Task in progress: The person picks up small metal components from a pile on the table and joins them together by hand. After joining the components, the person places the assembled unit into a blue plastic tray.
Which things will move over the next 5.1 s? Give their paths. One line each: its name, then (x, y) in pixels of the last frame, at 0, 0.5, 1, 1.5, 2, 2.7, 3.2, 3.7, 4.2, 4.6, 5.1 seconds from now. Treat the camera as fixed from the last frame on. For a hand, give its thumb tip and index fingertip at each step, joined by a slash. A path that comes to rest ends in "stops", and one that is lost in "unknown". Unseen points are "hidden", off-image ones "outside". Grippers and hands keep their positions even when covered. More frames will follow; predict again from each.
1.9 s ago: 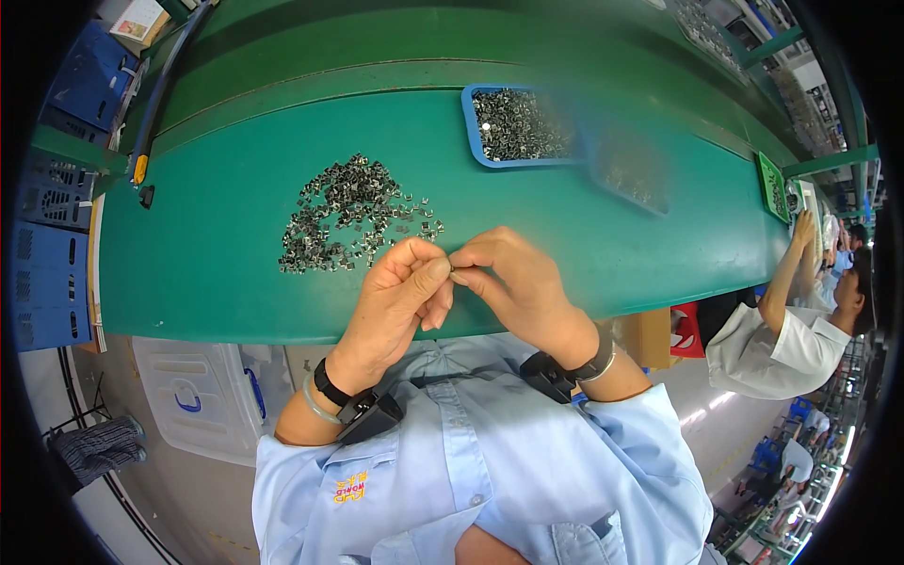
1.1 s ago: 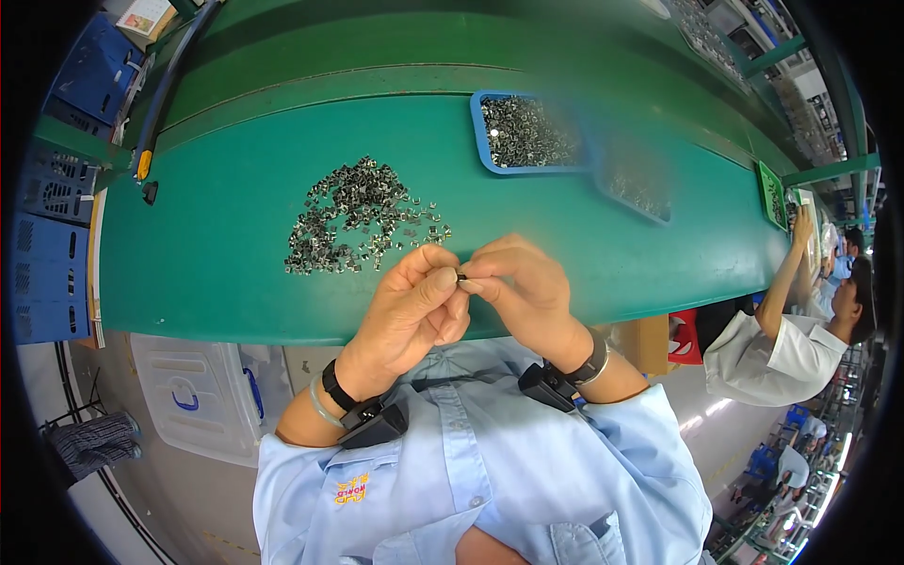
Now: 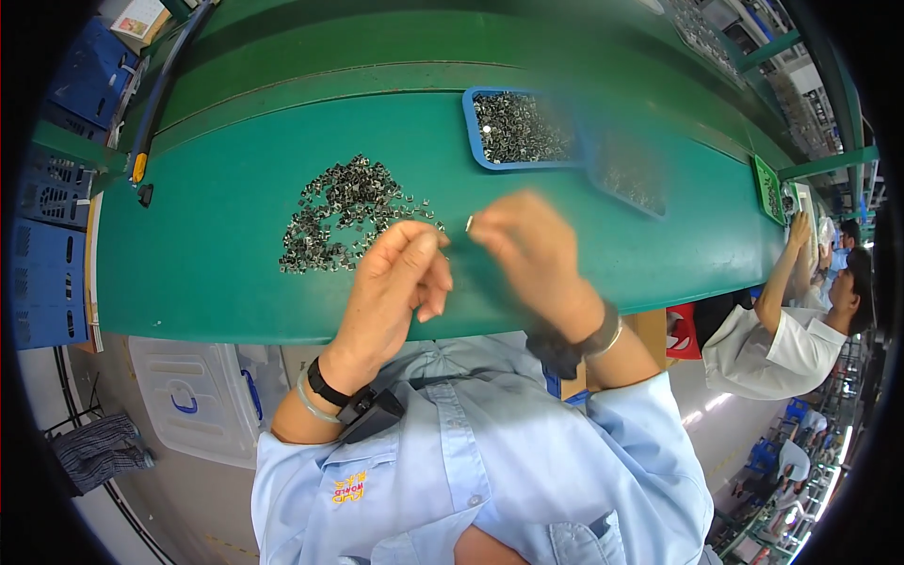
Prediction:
small black and silver metal component: hidden (446, 227) (454, 237) (460, 255) (462, 267) (465, 271) (466, 274) hidden hidden hidden hidden
left hand: (430, 239)/(445, 250) (377, 243)/(391, 245) (413, 246)/(426, 247) (444, 246)/(456, 257) (448, 258)/(453, 267) (441, 255)/(459, 265) (450, 263)/(458, 271) (385, 246)/(405, 253) (382, 247)/(398, 253) (394, 254)/(407, 259) (427, 259)/(441, 266)
right hand: (477, 232)/(484, 222) (463, 223)/(470, 209) (461, 246)/(462, 233) (469, 263)/(473, 248) (466, 276)/(471, 264) (467, 282)/(474, 268) (468, 284)/(473, 271) (511, 161)/(520, 159) (466, 261)/(461, 247) (453, 271)/(448, 258) (463, 277)/(461, 263)

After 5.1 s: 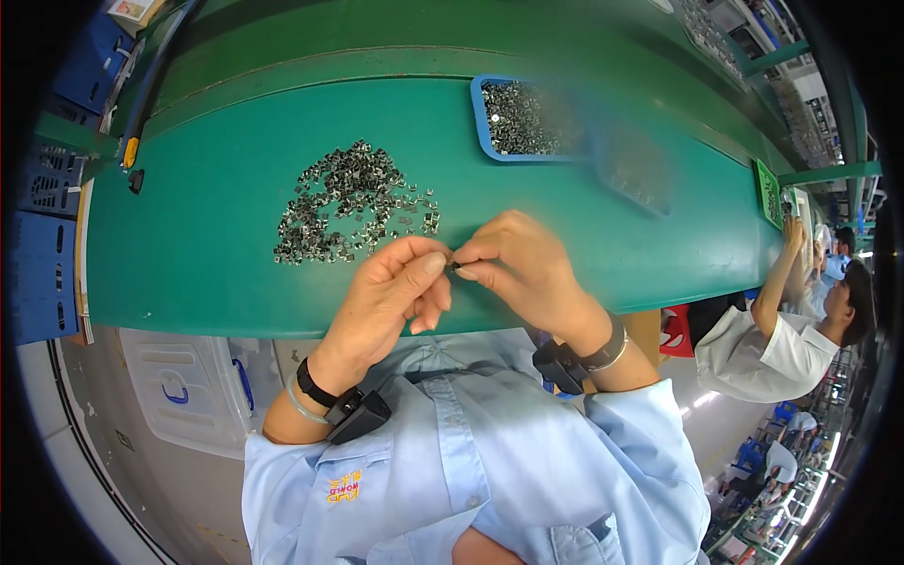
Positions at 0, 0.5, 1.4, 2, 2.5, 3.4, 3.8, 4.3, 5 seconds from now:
small black and silver metal component: hidden hidden hidden hidden hidden hidden (435, 212) (462, 235) (458, 248)
left hand: (431, 252)/(444, 259) (436, 241)/(453, 250) (444, 255)/(449, 270) (439, 249)/(450, 259) (438, 259)/(445, 270) (404, 244)/(427, 253) (381, 246)/(407, 254) (426, 242)/(444, 254) (445, 242)/(457, 249)
right hand: (467, 272)/(466, 257) (464, 259)/(467, 244) (462, 276)/(467, 262) (467, 267)/(472, 255) (461, 278)/(464, 266) (534, 151)/(536, 138) (458, 220)/(453, 206) (469, 243)/(466, 228) (471, 258)/(472, 242)

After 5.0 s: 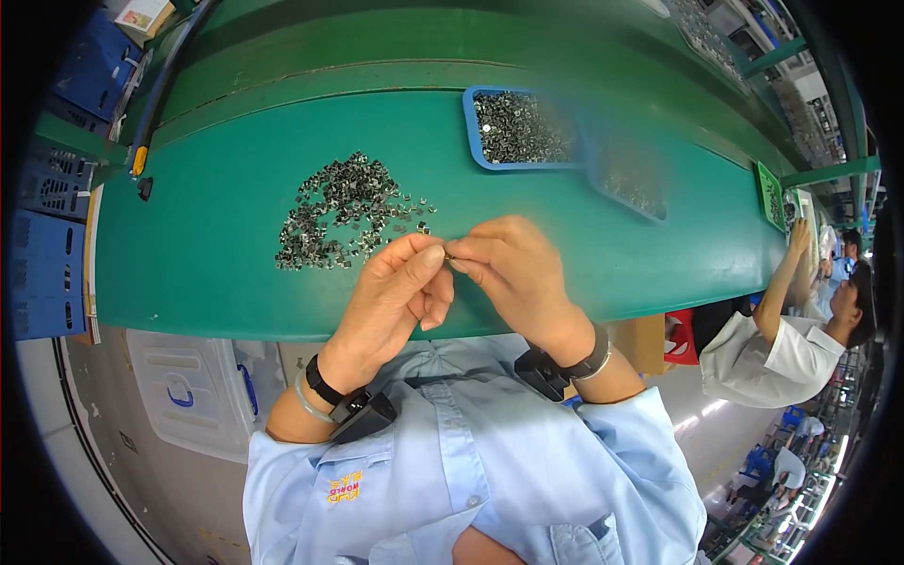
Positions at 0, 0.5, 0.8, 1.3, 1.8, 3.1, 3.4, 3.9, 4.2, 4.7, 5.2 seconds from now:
small black and silver metal component: hidden hidden hidden hidden hidden (430, 206) (436, 251) (456, 250) (456, 243) (442, 241) (445, 256)
left hand: (434, 249)/(447, 255) (432, 257)/(437, 269) (434, 245)/(437, 261) (422, 252)/(437, 261) (427, 255)/(434, 266) (387, 244)/(401, 245) (423, 248)/(434, 252) (435, 253)/(445, 255) (434, 245)/(453, 249) (424, 236)/(442, 238) (429, 251)/(442, 251)
right hand: (461, 264)/(461, 249) (454, 278)/(458, 263) (461, 266)/(462, 255) (449, 276)/(456, 262) (447, 276)/(449, 265) (442, 216)/(444, 203) (447, 258)/(445, 242) (454, 263)/(455, 240) (460, 251)/(445, 206) (447, 248)/(442, 186) (460, 265)/(453, 240)

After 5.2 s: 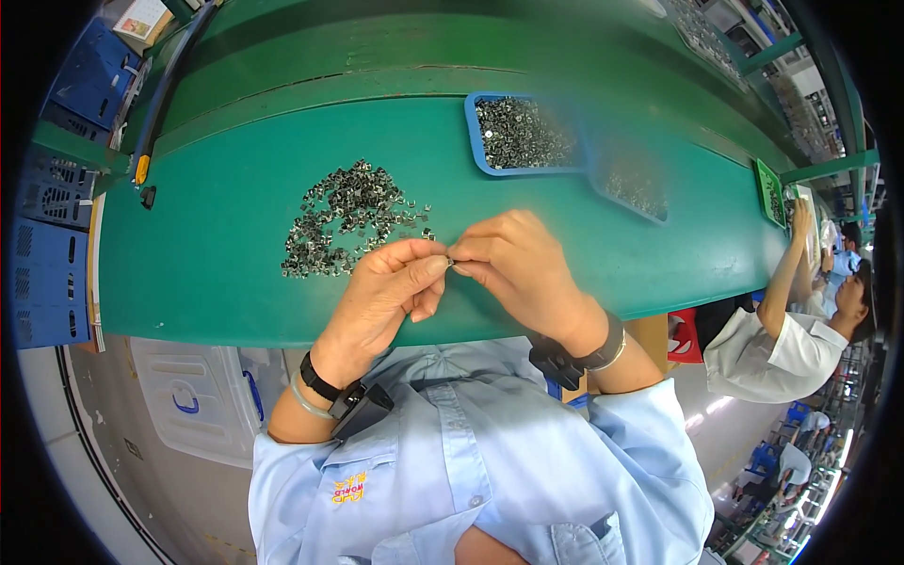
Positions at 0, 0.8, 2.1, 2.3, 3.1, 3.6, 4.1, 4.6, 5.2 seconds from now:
small black and silver metal component: hidden hidden hidden hidden hidden hidden (434, 225) (451, 261) (453, 261)
left hand: (435, 257)/(447, 257) (441, 259)/(453, 268) (439, 258)/(451, 267) (438, 259)/(449, 268) (442, 252)/(457, 269) (368, 252)/(380, 250) (403, 247)/(414, 249) (437, 257)/(449, 258) (442, 262)/(451, 257)
right hand: (466, 270)/(459, 246) (463, 276)/(469, 266) (463, 279)/(470, 266) (462, 280)/(468, 270) (463, 274)/(469, 264) (483, 176)/(484, 157) (445, 236)/(445, 217) (460, 272)/(461, 250) (462, 272)/(462, 252)

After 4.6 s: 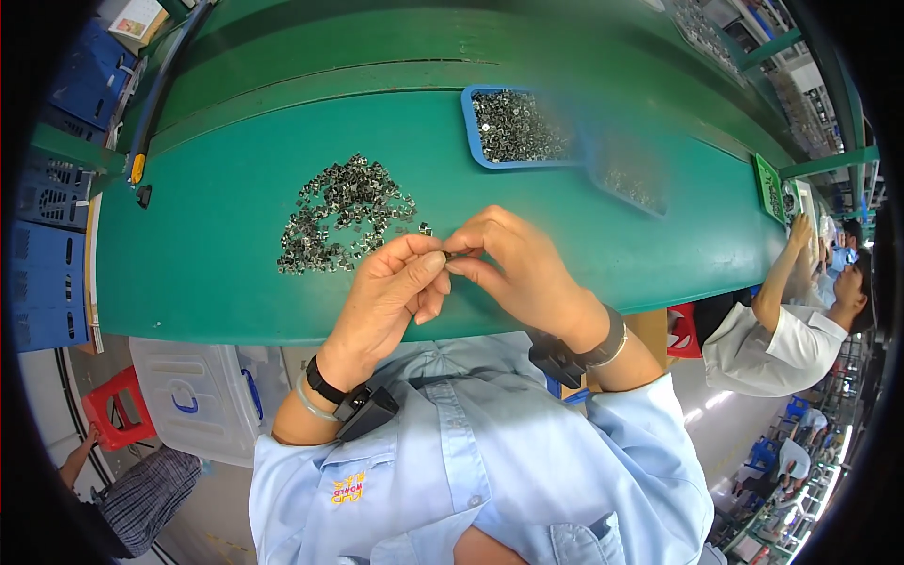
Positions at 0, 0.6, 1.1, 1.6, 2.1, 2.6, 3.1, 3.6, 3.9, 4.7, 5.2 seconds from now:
small black and silver metal component: (448, 256) (449, 256) (452, 267) (453, 266) (457, 278) (460, 277) (460, 280) hidden hidden hidden hidden
left hand: (433, 252)/(445, 252) (439, 257)/(447, 251) (441, 265)/(448, 264) (442, 261)/(448, 264) (441, 270)/(444, 277) (438, 265)/(451, 276) (442, 264)/(451, 274) (389, 253)/(403, 260) (362, 257)/(374, 259) (421, 248)/(430, 252) (433, 247)/(451, 254)
right hand: (456, 267)/(457, 244) (458, 266)/(458, 247) (471, 278)/(467, 262) (462, 275)/(465, 264) (462, 289)/(466, 277) (464, 286)/(469, 274) (463, 286)/(467, 277) (512, 179)/(515, 174) (508, 150)/(511, 140) (450, 257)/(446, 245) (456, 259)/(459, 241)

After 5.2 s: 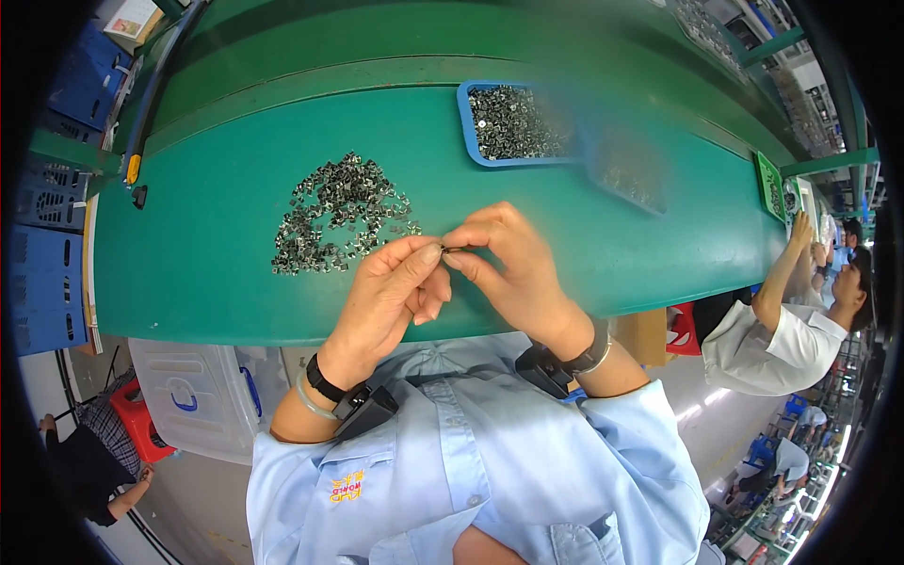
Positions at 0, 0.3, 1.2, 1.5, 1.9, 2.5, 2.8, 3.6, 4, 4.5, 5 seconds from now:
small black and silver metal component: (446, 250) (448, 256) (446, 269) (449, 268) (446, 274) (453, 271) hidden hidden hidden hidden hidden
small black and silver metal component: hidden hidden hidden hidden hidden hidden (421, 249) (426, 245) (439, 250) (445, 261) (444, 279)
left hand: (428, 247)/(447, 255) (429, 249)/(446, 261) (431, 260)/(438, 271) (432, 260)/(438, 273) (424, 266)/(436, 279) (438, 261)/(445, 272) (387, 249)/(404, 257) (387, 255)/(402, 256) (424, 246)/(435, 249) (430, 255)/(443, 260) (427, 271)/(434, 279)
right hand: (452, 259)/(455, 242) (455, 265)/(459, 250) (452, 279)/(455, 264) (456, 276)/(458, 263) (454, 284)/(458, 271) (456, 279)/(463, 268) (519, 156)/(525, 150) (445, 249)/(442, 236) (453, 256)/(453, 240) (455, 267)/(459, 255) (448, 289)/(453, 274)

